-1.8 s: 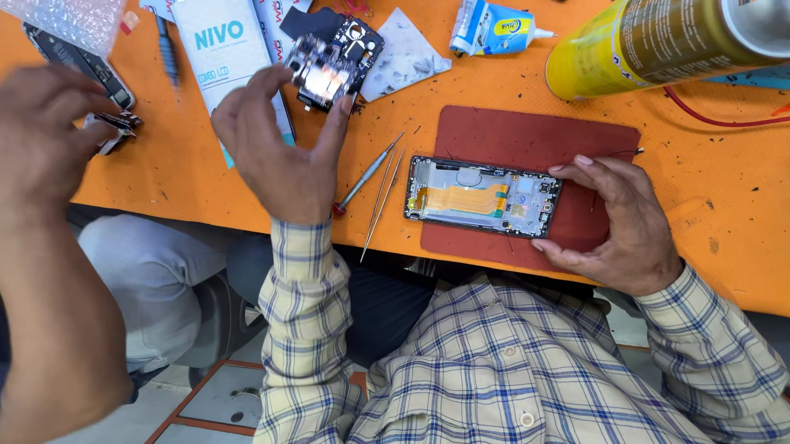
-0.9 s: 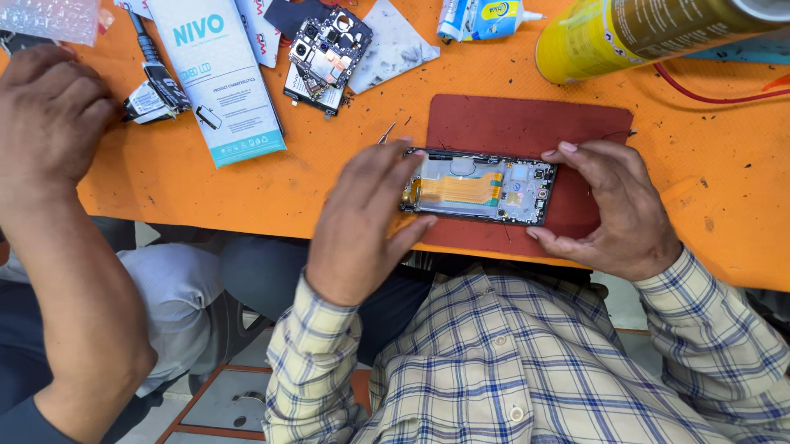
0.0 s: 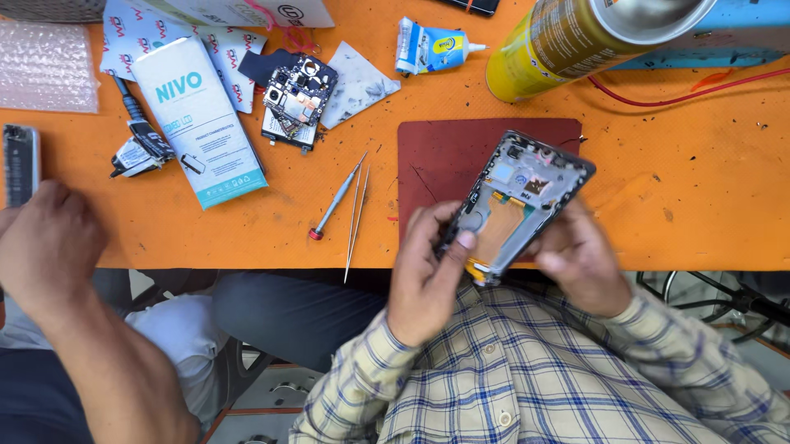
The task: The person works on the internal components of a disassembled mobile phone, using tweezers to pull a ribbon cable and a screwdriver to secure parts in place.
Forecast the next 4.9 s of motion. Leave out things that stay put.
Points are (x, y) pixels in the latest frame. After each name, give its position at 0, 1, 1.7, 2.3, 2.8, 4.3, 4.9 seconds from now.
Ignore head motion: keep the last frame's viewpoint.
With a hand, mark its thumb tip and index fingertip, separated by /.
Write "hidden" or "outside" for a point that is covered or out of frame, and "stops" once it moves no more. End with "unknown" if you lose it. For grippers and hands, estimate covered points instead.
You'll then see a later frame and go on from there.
opened phone frame with orange ribbon cable: (516, 207) (495, 244) (506, 244) (518, 226) (530, 217) (541, 184) (640, 187)
left hand: (474, 236)/(471, 211) (473, 265)/(478, 246) (476, 288)/(485, 264) (481, 282)/(502, 262) (501, 286)/(508, 267) (263, 220)/(250, 223) (256, 210)/(240, 218)
right hand: (542, 253)/(535, 178) (523, 257)/(513, 249) (534, 246)/(513, 247) (544, 227)/(517, 218) (569, 227)/(537, 206) (595, 210)/(549, 181) (691, 216)/(642, 188)

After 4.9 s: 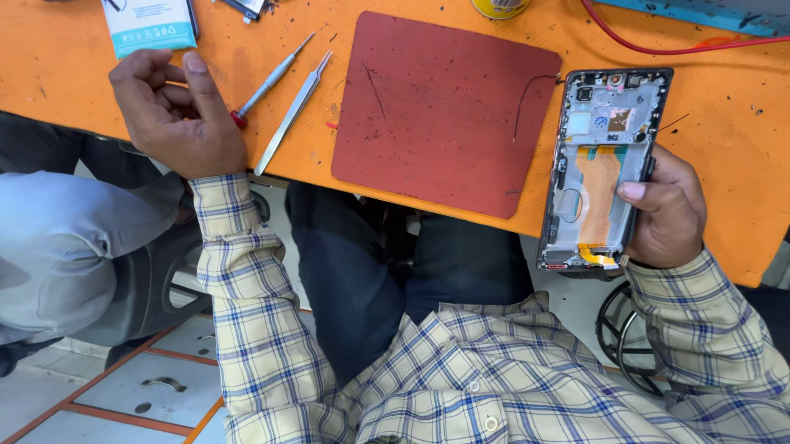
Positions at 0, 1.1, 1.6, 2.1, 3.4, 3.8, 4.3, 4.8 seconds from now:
opened phone frame with orange ribbon cable: (602, 170) (581, 147) (510, 153) (482, 159) (454, 188) (446, 149) (441, 100) (445, 98)
left hand: (188, 54)/(168, 60) (195, 64)/(172, 63) (188, 55)/(168, 55) (230, 152)/(214, 156) (413, 240)/(413, 229) (394, 186)/(382, 165) (433, 129)/(432, 105) (438, 125)/(466, 78)
right hand: (639, 189)/(601, 157) (623, 168)/(588, 126) (563, 159)/(512, 132) (527, 161)/(483, 137) (482, 197)/(460, 187) (471, 162)/(459, 130) (510, 94)/(514, 74) (514, 165)/(509, 133)

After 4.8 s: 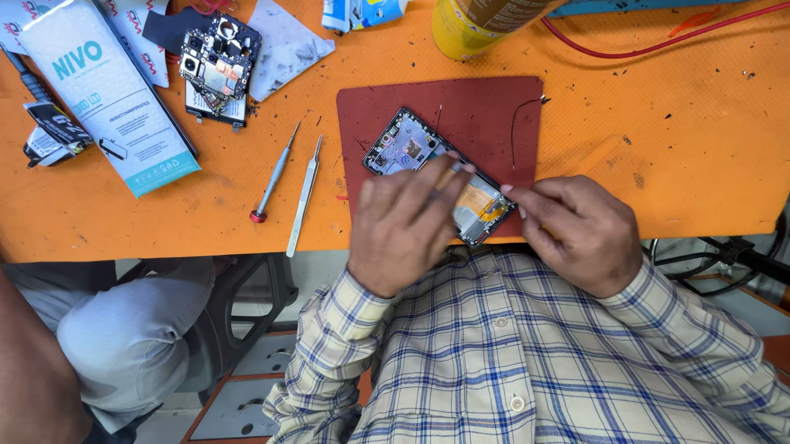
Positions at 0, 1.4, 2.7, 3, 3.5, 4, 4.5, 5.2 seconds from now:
left hand: (441, 208)/(456, 166) (458, 220)/(458, 179) (458, 213)/(461, 173) (459, 212)/(462, 172) (460, 212)/(456, 166) (461, 213)/(457, 165) (461, 210)/(455, 164) (467, 214)/(457, 166)
right hand: (525, 213)/(512, 189) (538, 154)/(532, 139) (513, 201)/(521, 195) (497, 213)/(512, 204) (501, 214)/(510, 203) (503, 202)/(512, 192) stops

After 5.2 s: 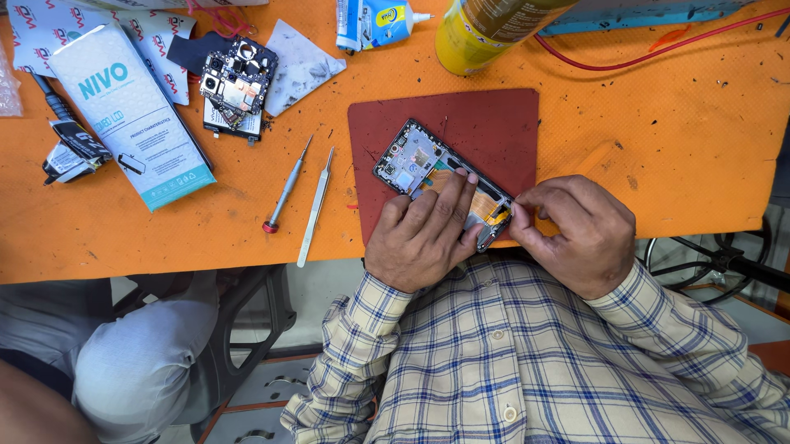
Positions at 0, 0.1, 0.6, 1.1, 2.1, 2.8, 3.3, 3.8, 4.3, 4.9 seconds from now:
thin black antenna cable: hidden hidden hidden hidden hidden hidden (475, 166) (488, 170) stops
left hand: (480, 221)/(469, 175) (480, 221)/(469, 175) (482, 221)/(464, 173) (484, 221)/(463, 170) (489, 229)/(467, 176) (490, 229)/(465, 177) (490, 230)/(466, 179) (441, 146)/(455, 131) (451, 139)/(452, 140) (446, 144)/(450, 140)
right hand: (515, 208)/(528, 200) (514, 208)/(526, 200) (518, 205)/(527, 198) (540, 201)/(548, 186) (754, 231)/(779, 225) (508, 217)/(523, 194) (516, 198)/(527, 190) (525, 193)/(537, 188) stops

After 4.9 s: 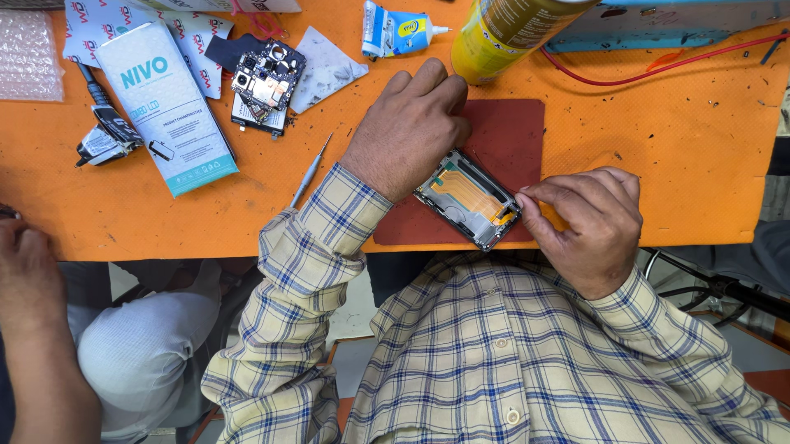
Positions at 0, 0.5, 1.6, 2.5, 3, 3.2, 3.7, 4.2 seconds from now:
thin black antenna cable: (490, 170) (492, 167) (461, 188) (259, 116) hidden hidden hidden hidden
left hand: (448, 144)/(452, 141) (451, 136)/(454, 126) (426, 179)/(427, 170) (241, 111)/(232, 104) (350, 190)/(330, 155) (433, 237)/(425, 198) (449, 230)/(446, 213) (458, 230)/(455, 209)
right hand: (523, 198)/(532, 195) (528, 195)/(541, 191) (486, 200)/(493, 191) (533, 195)/(540, 188) (474, 268)/(517, 192) (472, 263)/(511, 188) (506, 249)/(529, 180) (528, 206)/(536, 187)

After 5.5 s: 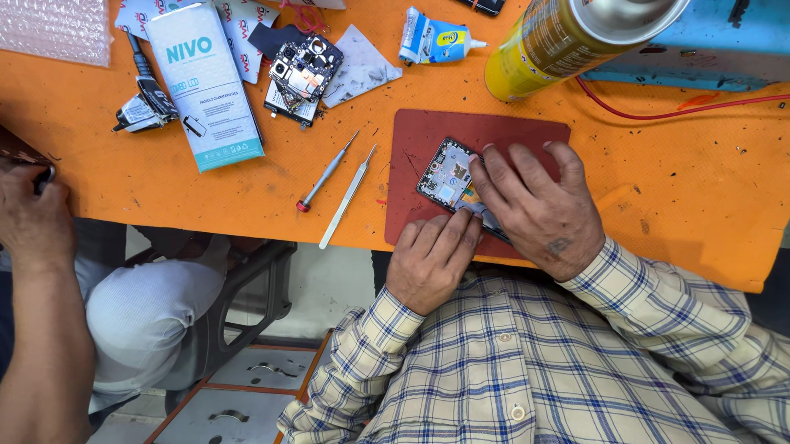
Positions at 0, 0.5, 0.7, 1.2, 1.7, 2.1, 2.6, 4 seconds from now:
opened phone frame with orange ribbon cable: (475, 191) (479, 195) (479, 195) (479, 195) (479, 195) (479, 195) (479, 195) (538, 204)
yellow spray can: (574, 39) (574, 39) (574, 39) (574, 39) (549, 25) (200, 162) (121, 224) (138, 214)
red rubber work mat: (476, 185) (476, 185) (476, 185) (476, 185) (476, 185) (476, 185) (476, 185) (515, 189)
left hand: (468, 241)/(475, 215) (468, 242)/(473, 213) (480, 242)/(477, 217) (518, 136)/(458, 55) (549, 83)/outside (311, 188)/(233, 158) (204, 220)/(74, 242) (444, 220)/(431, 184)
right hand: (489, 196)/(483, 156) (566, 194)/(558, 167) (648, 174)/(649, 163) (592, 129)/(608, 111) (586, 117)/(593, 95) (602, 139)/(609, 116) (584, 162)/(598, 146) (562, 242)/(571, 196)

